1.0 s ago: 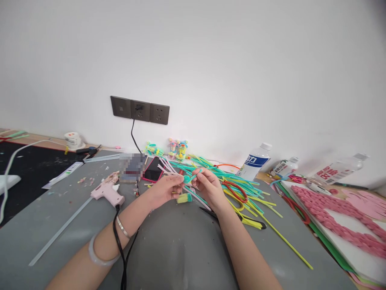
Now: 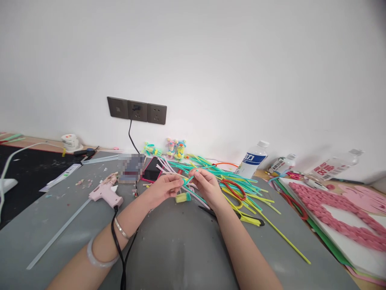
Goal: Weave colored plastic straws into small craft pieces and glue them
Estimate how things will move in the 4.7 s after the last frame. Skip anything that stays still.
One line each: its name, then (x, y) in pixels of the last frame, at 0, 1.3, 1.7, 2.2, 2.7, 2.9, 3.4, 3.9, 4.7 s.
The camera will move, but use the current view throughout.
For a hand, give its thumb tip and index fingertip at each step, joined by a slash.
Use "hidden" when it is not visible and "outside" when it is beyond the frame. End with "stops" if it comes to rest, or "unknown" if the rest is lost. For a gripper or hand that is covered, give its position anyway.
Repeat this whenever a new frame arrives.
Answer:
teal pipe cleaner coil: (186, 181) (185, 182) (188, 186) (184, 180) (186, 182) (186, 184) (183, 183) (187, 190) (187, 184)
left hand: (184, 182)/(183, 185) (186, 182)/(185, 185) (189, 187)/(184, 193) (185, 179)/(183, 184) (187, 183)/(185, 188) (189, 188)/(184, 192) (186, 180)/(183, 187) (189, 191)/(182, 197) (188, 184)/(183, 190)
right hand: (195, 172)/(191, 176) (189, 177)/(189, 181) (194, 175)/(193, 179) (190, 175)/(189, 177) (188, 178)/(190, 183) (187, 180)/(190, 183) (185, 180)/(186, 182) (186, 184)/(189, 188) (189, 176)/(192, 181)

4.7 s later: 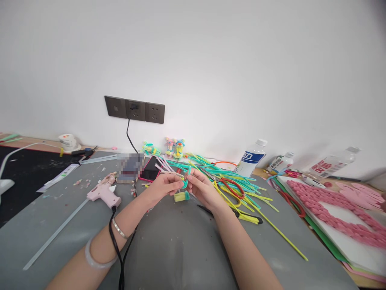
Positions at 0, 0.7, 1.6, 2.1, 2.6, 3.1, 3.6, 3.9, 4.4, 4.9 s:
teal pipe cleaner coil: (185, 183) (181, 176) (186, 190) (186, 200) (183, 179) (183, 181) (186, 191) (186, 191) (186, 192) (181, 179)
left hand: (186, 183)/(181, 189) (182, 175)/(180, 182) (187, 189)/(182, 195) (185, 205)/(182, 208) (184, 182)/(182, 182) (184, 181)/(182, 184) (188, 189)/(182, 195) (188, 189)/(183, 195) (188, 195)/(182, 199) (183, 183)/(181, 179)
right hand: (187, 176)/(190, 180) (187, 176)/(187, 177) (189, 181)/(188, 187) (185, 192)/(187, 198) (185, 182)/(188, 182) (183, 185)/(187, 185) (188, 188)/(189, 193) (188, 190)/(188, 193) (187, 194)/(189, 198) (184, 181)/(186, 183)

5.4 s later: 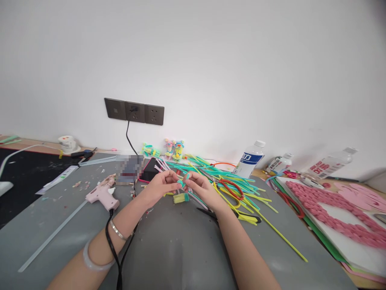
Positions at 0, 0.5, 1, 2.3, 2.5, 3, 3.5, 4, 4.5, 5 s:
teal pipe cleaner coil: (182, 183) (183, 196) (180, 180) (180, 178) (181, 181) (184, 197) (180, 175) (182, 182) (187, 200) (185, 191)
left hand: (184, 185)/(175, 182) (184, 200)/(177, 190) (181, 181)/(177, 176) (181, 180)/(177, 177) (182, 181)/(177, 178) (187, 197)/(176, 190) (180, 179)/(178, 177) (183, 183)/(184, 186) (188, 203)/(184, 205) (188, 193)/(185, 194)
right hand: (186, 181)/(187, 185) (183, 193)/(182, 198) (185, 181)/(187, 183) (185, 181)/(186, 181) (185, 179)/(186, 183) (183, 187)/(189, 197) (186, 178)/(188, 180) (186, 179)/(186, 183) (189, 196)/(192, 201) (186, 186)/(189, 192)

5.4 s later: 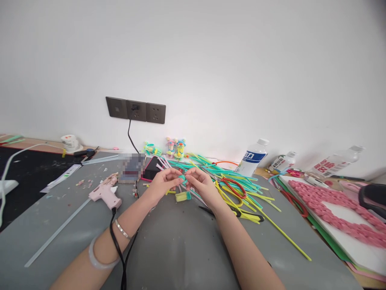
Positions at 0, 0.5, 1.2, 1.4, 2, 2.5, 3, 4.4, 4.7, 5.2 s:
teal pipe cleaner coil: (183, 179) (182, 176) (183, 175) (183, 175) (182, 176) (182, 178) (182, 179) (195, 169) (196, 168) (189, 172)
yellow woven cylinder with teal rim: (183, 197) (183, 197) (183, 197) (183, 197) (183, 197) (183, 197) (183, 197) (182, 197) (182, 183) (183, 179)
left hand: (185, 179)/(183, 176) (182, 176)/(180, 174) (182, 174)/(181, 172) (181, 174)/(181, 173) (180, 174)/(178, 176) (181, 175)/(178, 178) (181, 173)/(178, 176) (186, 204)/(187, 195) (185, 186)/(184, 181) (187, 184)/(182, 182)
right hand: (186, 176)/(186, 177) (182, 180)/(181, 172) (183, 178)/(181, 173) (183, 178)/(182, 173) (183, 180)/(180, 170) (182, 180)/(180, 176) (183, 182)/(183, 181) (195, 171)/(195, 171) (196, 169)/(198, 173) (190, 175)/(190, 175)

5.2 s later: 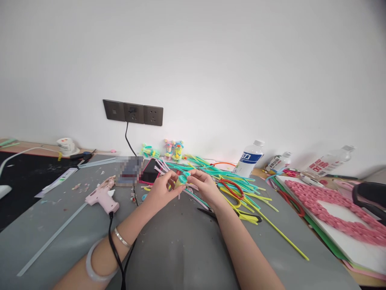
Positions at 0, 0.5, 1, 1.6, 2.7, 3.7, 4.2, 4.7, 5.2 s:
teal pipe cleaner coil: (187, 174) (187, 178) (187, 178) (188, 181) (181, 180) (181, 178) (181, 180) (181, 182) (183, 187)
yellow woven cylinder with teal rim: (180, 181) (179, 184) (181, 185) (182, 187) (181, 207) stops
left hand: (185, 186)/(180, 184) (184, 188)/(182, 185) (184, 183)/(179, 183) (187, 189)/(185, 184) (183, 179)/(181, 184) (180, 177)/(177, 183) (180, 177)/(178, 184) (181, 181)/(180, 187) (184, 186)/(181, 191)
right hand: (188, 177)/(188, 177) (187, 181)/(188, 180) (189, 180)/(190, 178) (187, 183)/(190, 184) (184, 183)/(182, 182) (182, 182)/(182, 173) (183, 184)/(184, 181) (185, 182)/(185, 187) (185, 185)/(186, 188)

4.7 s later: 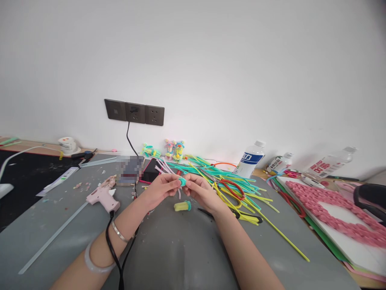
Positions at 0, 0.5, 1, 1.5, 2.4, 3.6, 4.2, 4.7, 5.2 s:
teal pipe cleaner coil: (182, 182) (184, 187) (182, 181) (182, 181) (184, 184) (183, 186) (186, 194) (186, 194) (180, 182)
left hand: (182, 181)/(181, 187) (185, 186)/(182, 191) (183, 182)/(182, 184) (183, 183)/(182, 183) (182, 182)/(181, 185) (182, 182)/(182, 185) (185, 189)/(186, 193) (184, 190)/(182, 196) (180, 179)/(173, 186)
right hand: (186, 182)/(186, 187) (186, 185)/(187, 188) (186, 180)/(186, 182) (188, 177)/(187, 182) (188, 182)/(188, 184) (187, 185)/(192, 189) (188, 194)/(191, 192) (187, 192)/(192, 193) (184, 181)/(183, 178)

